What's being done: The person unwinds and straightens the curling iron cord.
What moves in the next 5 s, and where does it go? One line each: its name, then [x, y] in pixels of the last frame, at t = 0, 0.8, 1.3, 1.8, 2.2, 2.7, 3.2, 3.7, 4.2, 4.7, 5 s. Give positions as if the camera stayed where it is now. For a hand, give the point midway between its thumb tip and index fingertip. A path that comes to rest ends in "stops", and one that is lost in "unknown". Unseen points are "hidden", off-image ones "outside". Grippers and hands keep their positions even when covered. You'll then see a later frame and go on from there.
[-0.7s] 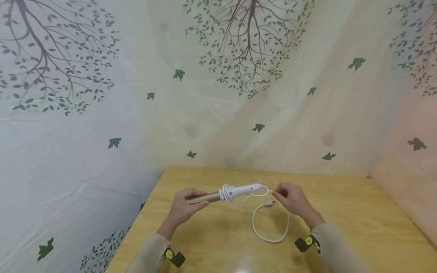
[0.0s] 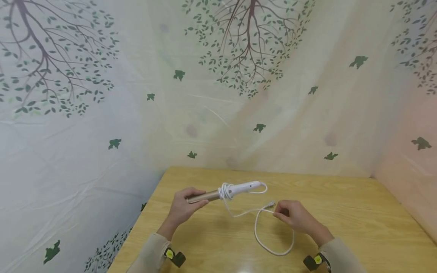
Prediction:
white and gold curling iron with cord: [225, 192] [221, 191] [222, 193] [222, 197] [222, 198] [224, 202] [226, 204] [226, 205] [227, 206] [227, 205] [226, 201]
left hand: [207, 197] [203, 197] [205, 200] [205, 202] [206, 203] stops
right hand: [275, 216] [279, 229] [284, 229] [292, 205] [294, 184] [298, 165] [301, 165] [303, 171] [301, 184] [298, 195] [297, 200]

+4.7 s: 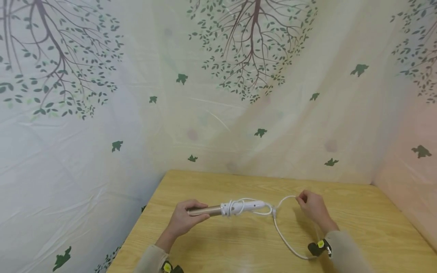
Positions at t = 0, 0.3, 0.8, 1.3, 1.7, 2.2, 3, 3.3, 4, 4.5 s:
white and gold curling iron with cord: [227, 209] [227, 205] [226, 198] stops
left hand: [210, 211] [208, 209] [207, 204] stops
right hand: [299, 200] [298, 205] [298, 210] [297, 214] [292, 205] [281, 196] [268, 202] [266, 205] [266, 211] [267, 226]

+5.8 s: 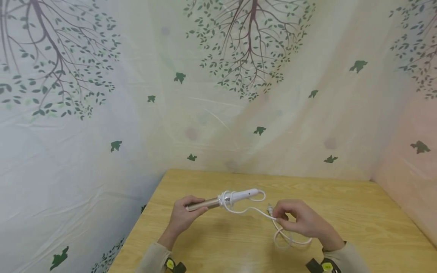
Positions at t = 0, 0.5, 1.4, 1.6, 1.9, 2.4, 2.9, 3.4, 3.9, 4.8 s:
white and gold curling iron with cord: [224, 199] [226, 203] [229, 208] [229, 209] [229, 210] [230, 212] [229, 212] [228, 211] [227, 208] [225, 205]
left hand: [207, 205] [209, 207] [212, 212] [212, 212] [212, 211] [213, 212] [213, 212] [211, 212] [210, 209] [208, 207]
right hand: [277, 219] [280, 200] [285, 181] [286, 179] [287, 178] [289, 181] [290, 187] [288, 200] [287, 210] [286, 232]

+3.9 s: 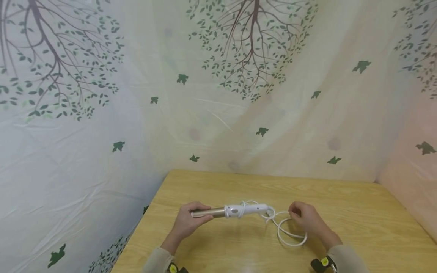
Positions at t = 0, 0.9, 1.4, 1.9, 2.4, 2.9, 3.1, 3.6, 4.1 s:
right hand: [291, 213] [290, 235] [290, 235] [299, 221] [302, 200] [303, 182] [304, 175] [306, 174] [310, 190]

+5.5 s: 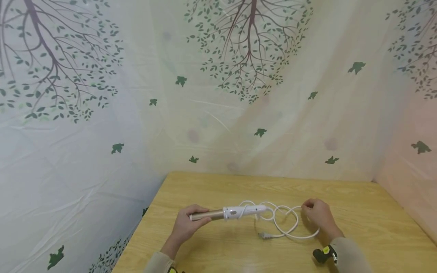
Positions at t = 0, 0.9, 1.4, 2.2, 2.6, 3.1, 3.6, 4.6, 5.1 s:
white and gold curling iron with cord: [228, 212] [228, 206] [229, 201] [229, 200] [228, 200] [222, 195] [215, 191] [214, 194] [216, 197]
left hand: [211, 215] [209, 210] [211, 205] [211, 205] [210, 206] [205, 202] [199, 199] [198, 202] [200, 204]
right hand: [304, 207] [280, 204] [263, 212] [249, 214] [253, 215] [258, 224] [270, 230] [287, 221] [290, 209]

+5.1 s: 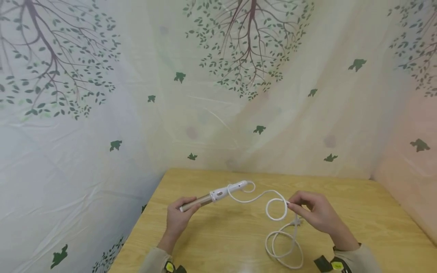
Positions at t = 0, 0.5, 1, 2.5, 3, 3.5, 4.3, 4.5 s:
white and gold curling iron with cord: [215, 195] [219, 201] [222, 204] [223, 203] [219, 197] [216, 195] [210, 191] [209, 190]
right hand: [290, 207] [290, 186] [295, 167] [291, 191] [289, 203] [289, 216] stops

